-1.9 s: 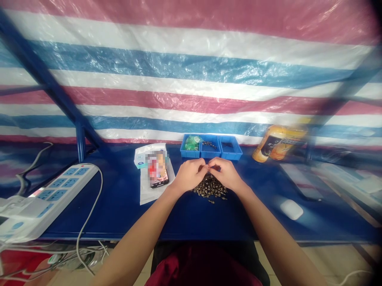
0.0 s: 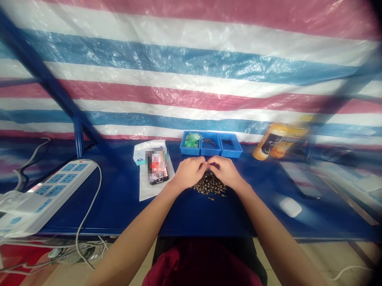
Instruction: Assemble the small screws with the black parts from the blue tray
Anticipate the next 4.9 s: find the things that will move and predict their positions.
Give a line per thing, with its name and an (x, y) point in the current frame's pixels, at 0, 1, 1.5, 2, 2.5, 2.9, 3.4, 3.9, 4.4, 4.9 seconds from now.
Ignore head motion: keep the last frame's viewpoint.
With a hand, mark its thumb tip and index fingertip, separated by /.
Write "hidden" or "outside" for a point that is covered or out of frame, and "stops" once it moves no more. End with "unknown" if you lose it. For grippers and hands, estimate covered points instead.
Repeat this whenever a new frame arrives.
left hand: (206, 163)/(204, 170) (203, 157)/(200, 166) (203, 160)/(202, 165) (204, 162)/(204, 166) (209, 166)/(209, 166) (211, 164)/(209, 164) (208, 162)/(210, 162) (207, 162)/(209, 163) stops
right hand: (210, 165)/(207, 166) (229, 147)/(230, 151) (219, 169)/(216, 170) (219, 170)/(216, 172) (214, 161)/(211, 160) (211, 161)/(208, 162) (210, 160)/(211, 165) (217, 153)/(216, 152) (217, 169)/(214, 168) (215, 165)/(213, 166)

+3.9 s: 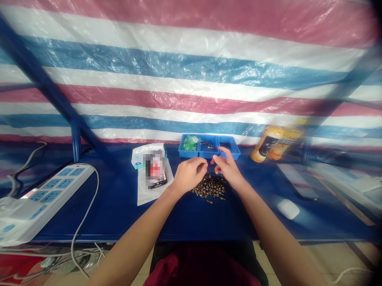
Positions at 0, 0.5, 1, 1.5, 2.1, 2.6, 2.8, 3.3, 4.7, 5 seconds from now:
small screw with black part: hidden hidden (212, 168) (209, 162) (215, 158) (224, 154) hidden hidden hidden hidden
right hand: (215, 156)/(214, 155) (216, 172)/(213, 172) (214, 168)/(212, 170) (210, 165)/(209, 162) (215, 158)/(215, 161) (224, 153)/(224, 154) (217, 167)/(215, 168) (215, 175)/(212, 176) (210, 164)/(208, 168) (212, 161)/(210, 168)

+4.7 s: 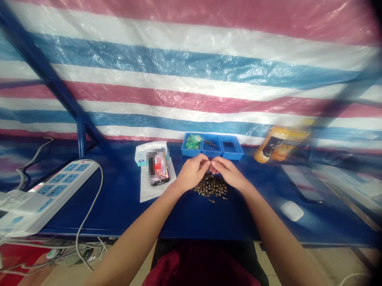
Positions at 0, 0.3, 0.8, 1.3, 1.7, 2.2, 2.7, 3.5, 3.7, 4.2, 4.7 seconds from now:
small screw with black part: (211, 161) (211, 163) (217, 159) (222, 155) hidden hidden hidden hidden hidden hidden hidden
small screw with black part: hidden hidden hidden hidden hidden hidden (213, 167) (211, 166) (211, 163) (213, 162) (222, 159)
left hand: (209, 163)/(210, 165) (209, 164)/(211, 165) (206, 159)/(207, 163) (207, 162)/(208, 164) (206, 168)/(207, 167) (204, 171)/(206, 174) (208, 167)/(210, 169) (212, 166)/(212, 169) (211, 165)/(211, 166) (211, 163)/(210, 164) (206, 157)/(207, 162)
right hand: (213, 164)/(210, 167) (215, 160)/(213, 168) (217, 158)/(219, 166) (221, 154)/(222, 156) (215, 184)/(212, 175) (215, 175)/(213, 177) (214, 166)/(213, 167) (210, 169)/(211, 168) (213, 164)/(212, 161) (214, 161)/(216, 169) (221, 156)/(224, 163)

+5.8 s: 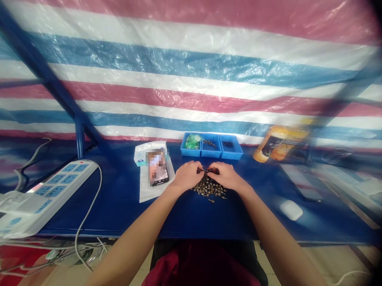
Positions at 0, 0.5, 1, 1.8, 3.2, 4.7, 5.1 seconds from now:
small screw with black part: hidden (207, 170) (211, 162) (211, 161) hidden hidden hidden
left hand: (203, 171)/(202, 171) (203, 170)/(202, 171) (208, 164)/(208, 168) (208, 164)/(211, 166) (204, 164)/(207, 164) (209, 160)/(209, 162) (208, 158)/(209, 157)
right hand: (209, 173)/(209, 173) (210, 172)/(210, 174) (213, 161)/(212, 163) (213, 158)/(214, 166) (213, 163)/(211, 161) (210, 163)/(208, 162) (213, 158)/(213, 164)

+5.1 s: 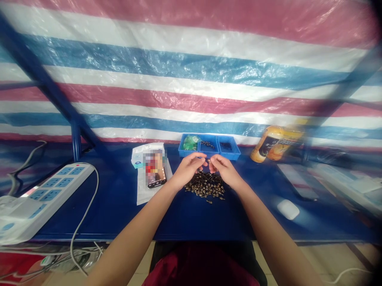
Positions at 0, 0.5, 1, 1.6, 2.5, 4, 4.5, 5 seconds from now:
small screw with black part: (208, 160) (216, 155) hidden hidden hidden hidden hidden hidden
small screw with black part: hidden hidden hidden hidden (209, 164) (207, 164) (220, 157) hidden
left hand: (205, 160)/(207, 159) (204, 159)/(205, 161) (202, 172)/(202, 171) (199, 171)/(202, 172) (209, 168)/(208, 169) (205, 166)/(207, 166) (205, 166)/(206, 167) (195, 167)/(198, 167)
right hand: (211, 159)/(211, 165) (217, 155)/(216, 151) (205, 178)/(205, 176) (208, 173)/(205, 176) (210, 163)/(209, 162) (209, 164)/(208, 166) (220, 153)/(220, 158) (210, 168)/(208, 168)

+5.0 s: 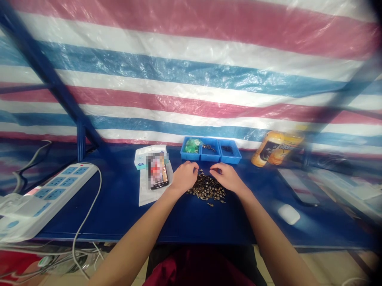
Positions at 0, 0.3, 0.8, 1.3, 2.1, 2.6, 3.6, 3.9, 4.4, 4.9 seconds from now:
left hand: (197, 169)/(199, 170) (196, 170)/(200, 172) (197, 170)/(200, 172) (207, 171)/(209, 167) (206, 167)/(208, 168) (208, 166)/(207, 165) (201, 165)/(203, 167) (201, 166)/(203, 167) (203, 167)/(204, 168) (203, 168)/(204, 168)
right hand: (211, 171)/(210, 171) (209, 177)/(206, 178) (212, 175)/(208, 178) (213, 167)/(210, 165) (209, 166)/(209, 170) (216, 161)/(216, 166) (206, 154)/(208, 155) (208, 155)/(207, 156) (207, 149)/(207, 150) (227, 148)/(230, 147)

